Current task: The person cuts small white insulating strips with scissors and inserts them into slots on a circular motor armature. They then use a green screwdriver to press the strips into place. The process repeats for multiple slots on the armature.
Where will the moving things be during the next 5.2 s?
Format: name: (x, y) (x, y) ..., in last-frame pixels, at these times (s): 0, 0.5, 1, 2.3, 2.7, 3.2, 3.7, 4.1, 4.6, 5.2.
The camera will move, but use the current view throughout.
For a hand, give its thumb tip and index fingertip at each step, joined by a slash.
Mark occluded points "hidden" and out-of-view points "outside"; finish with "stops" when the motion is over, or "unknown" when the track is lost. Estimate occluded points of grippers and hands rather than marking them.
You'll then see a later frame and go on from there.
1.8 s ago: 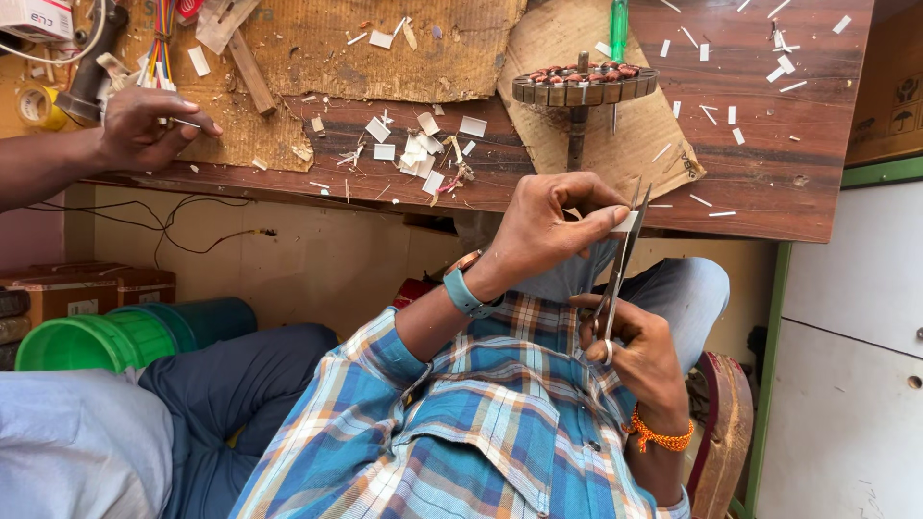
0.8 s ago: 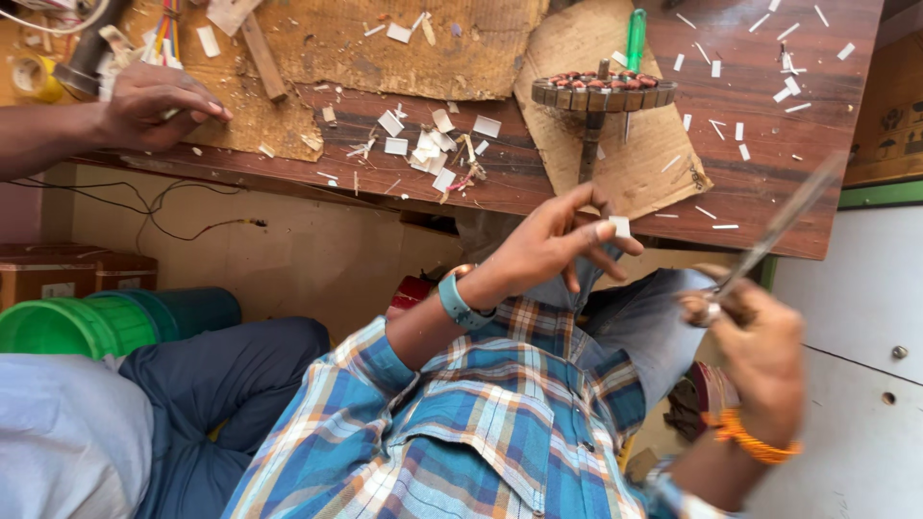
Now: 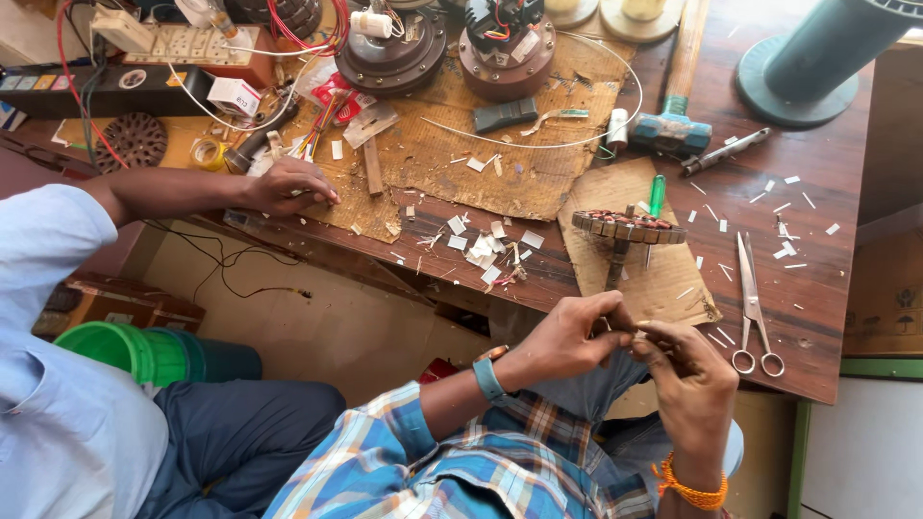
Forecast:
small white insulating strip: (637, 337) (647, 351) (652, 328) (643, 335) (646, 345) (642, 344) (646, 349) (635, 371) (601, 388) (641, 413)
left hand: (626, 339)/(624, 331) (642, 349)/(642, 349) (643, 330)/(639, 322) (633, 338)/(634, 328) (638, 342)/(637, 338) (629, 344)/(625, 338) (633, 349)/(634, 339) (622, 394)/(639, 375) (596, 402)/(589, 391) (639, 384)/(680, 285)
right hand: (640, 346)/(646, 324) (644, 357)/(651, 350) (662, 327)/(660, 314) (645, 335)/(654, 326) (643, 356)/(657, 349) (655, 347)/(658, 331) (648, 350)/(659, 337) (648, 369)/(644, 363) (608, 382)/(606, 383) (641, 399)/(638, 391)

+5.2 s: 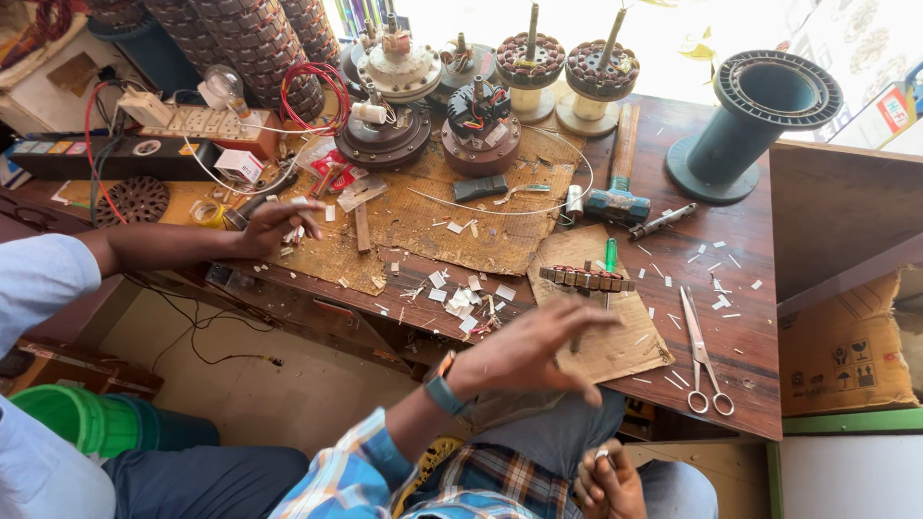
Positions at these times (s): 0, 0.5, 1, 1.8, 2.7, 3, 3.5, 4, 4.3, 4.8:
small white insulating strip: (601, 454) (660, 478) (654, 482) (657, 358) (629, 314) (636, 319) (647, 312) hidden hidden hidden
circular motor armature with shaft: (587, 280) (597, 283) (599, 281) (608, 314) (608, 305) (624, 316) (639, 313) (637, 310) (635, 304) (624, 302)
left hand: (594, 411)/(621, 320) (591, 308)/(628, 259) (606, 294)/(619, 233) (610, 329)/(626, 268) (613, 312)/(625, 273) (625, 322)/(629, 302) (635, 323)/(629, 303) (635, 320)/(615, 305) (628, 316)/(607, 301) (612, 310)/(600, 294)
right hand: (600, 440)/(597, 432) (663, 457)/(665, 444) (658, 458)/(663, 441) (663, 358)/(675, 355) (634, 312)/(646, 310) (641, 322)/(651, 322) (653, 315)/(655, 308) (649, 316)/(648, 305) (637, 309)/(635, 295) (637, 310)/(619, 287)

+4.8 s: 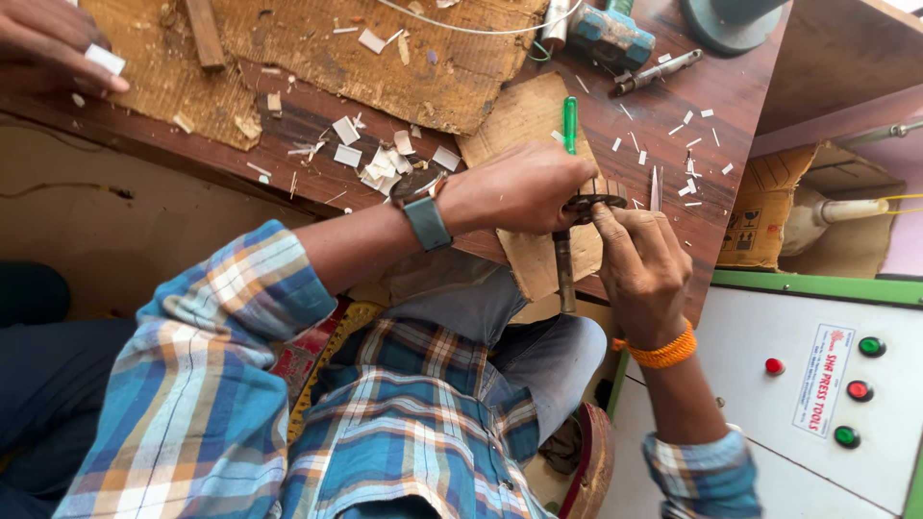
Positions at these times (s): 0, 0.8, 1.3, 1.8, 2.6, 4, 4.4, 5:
circular motor armature with shaft: (588, 205) (552, 180) (551, 232) (557, 235) (571, 233) (574, 256) (572, 253) (573, 235)
left hand: (576, 218)/(566, 195) (557, 186)/(570, 156) (531, 260)/(565, 221) (546, 251)/(565, 216) (556, 257)/(588, 219) (557, 272)/(568, 236) (560, 270)/(568, 232) (563, 259)/(567, 219)
right hand: (611, 229)/(601, 202) (592, 193)/(584, 164) (817, 200)/(864, 169) outside (576, 248)/(599, 210) (572, 260)/(591, 243) (585, 261)/(590, 237) (588, 252)/(598, 230)

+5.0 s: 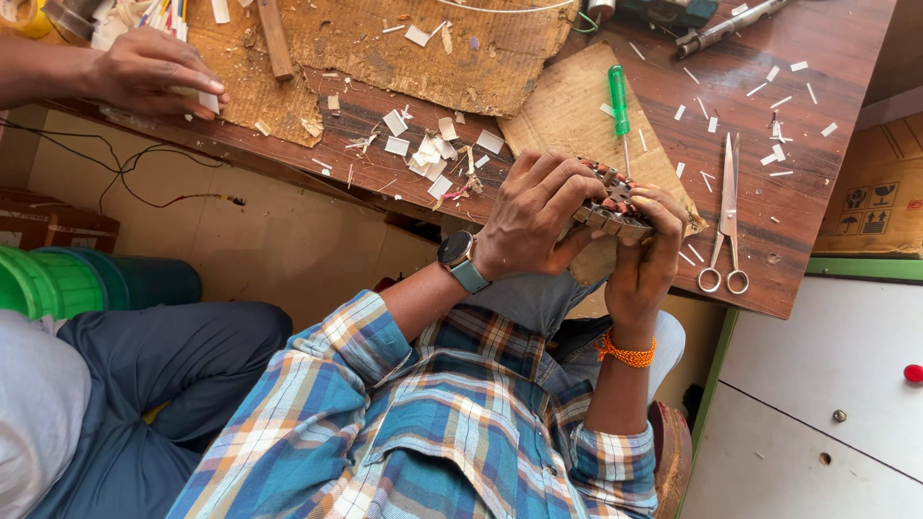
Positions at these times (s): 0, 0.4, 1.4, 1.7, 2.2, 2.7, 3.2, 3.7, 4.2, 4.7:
circular motor armature with shaft: (610, 206) (611, 209) (618, 220) (614, 216) (614, 201) (609, 210) (615, 206) (623, 210) (620, 215) (623, 223)
green screwdriver: (619, 108) (619, 108) (619, 108) (619, 108) (619, 108) (619, 108) (607, 103) (802, 279) (733, 297) (717, 299)
left hand: (601, 233)/(599, 189) (599, 238)/(605, 194) (600, 248)/(606, 202) (606, 243)/(608, 204) (612, 234)/(612, 197) (567, 235)/(604, 198) (576, 233)/(597, 200) (588, 240)/(617, 204) (597, 245)/(620, 210) (592, 240)/(648, 203)
right hand: (627, 224)/(640, 201) (627, 228)/(638, 206) (635, 238)/(641, 216) (632, 235)/(642, 214) (638, 225)/(647, 199) (666, 103)/(655, 97) (616, 119)/(618, 78) (781, 267)/(857, 258) (712, 281)/(840, 293) (687, 278)/(832, 307)

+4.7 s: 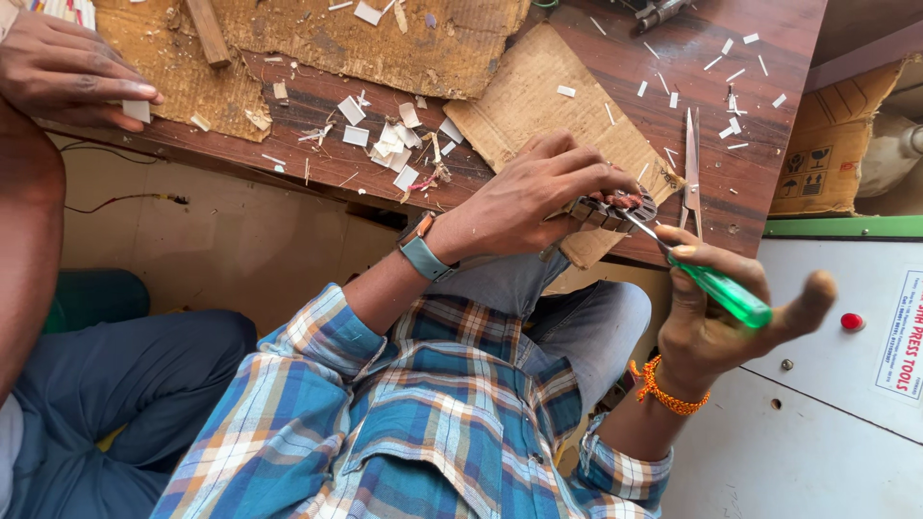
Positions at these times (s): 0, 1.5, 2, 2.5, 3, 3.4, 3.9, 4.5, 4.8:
circular motor armature with shaft: (609, 206) (607, 199) (616, 158) (618, 147) (616, 150) (614, 138) (617, 142) (608, 147) (604, 139)
green screwdriver: (707, 278) (738, 264) (741, 214) (760, 198) (744, 173) (731, 164) (727, 140) (736, 174) (775, 175)
left hand: (577, 225)/(634, 185) (565, 219)/(624, 191) (604, 179)/(631, 132) (616, 171)/(644, 119) (617, 178)/(646, 129) (617, 162)/(640, 120) (617, 162)/(636, 117) (607, 171)/(630, 122) (597, 153)/(617, 104)
right hand: (676, 259)/(818, 280) (719, 252)/(742, 235) (702, 196)/(737, 182) (718, 178)/(753, 168) (696, 158)/(736, 138) (684, 156)/(690, 135) (674, 138)/(681, 120) (738, 176)/(705, 138) (763, 171)/(743, 143)

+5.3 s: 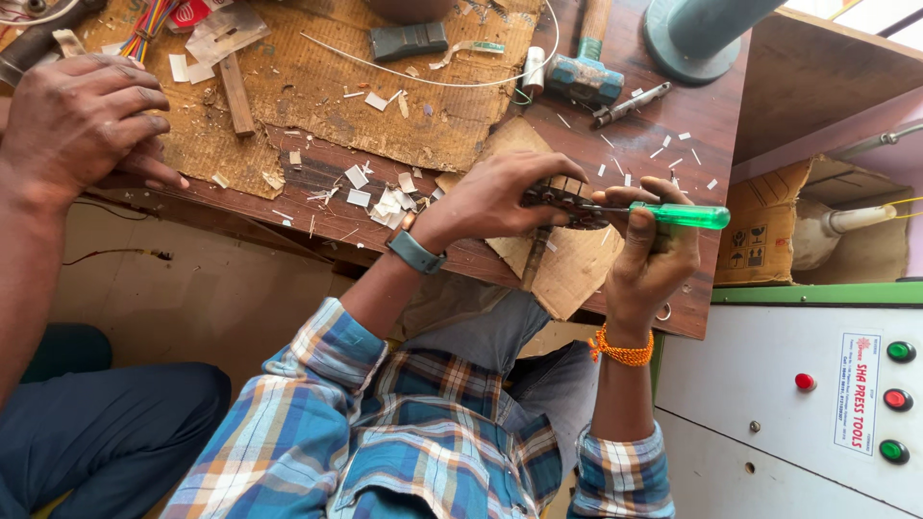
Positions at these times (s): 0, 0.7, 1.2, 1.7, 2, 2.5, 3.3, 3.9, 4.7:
green screwdriver: (666, 213) (671, 248) (675, 244) (658, 243) (634, 272) (629, 199) (635, 184) stops
left hand: (564, 217)/(580, 174) (560, 219)/(573, 184) (559, 221)/(571, 183) (562, 215)/(572, 179) (568, 210)/(571, 175) (544, 218)/(559, 190) (555, 212)/(572, 179) (542, 202)/(556, 171) (336, 172)/(355, 158)
right hand: (642, 207)/(648, 181) (667, 246)/(659, 220) (669, 243)/(668, 217) (639, 228)/(647, 210) (616, 242)/(618, 232) (611, 218)/(618, 228) (572, 210)/(586, 172) (569, 204)/(573, 169) (595, 208)/(597, 204)

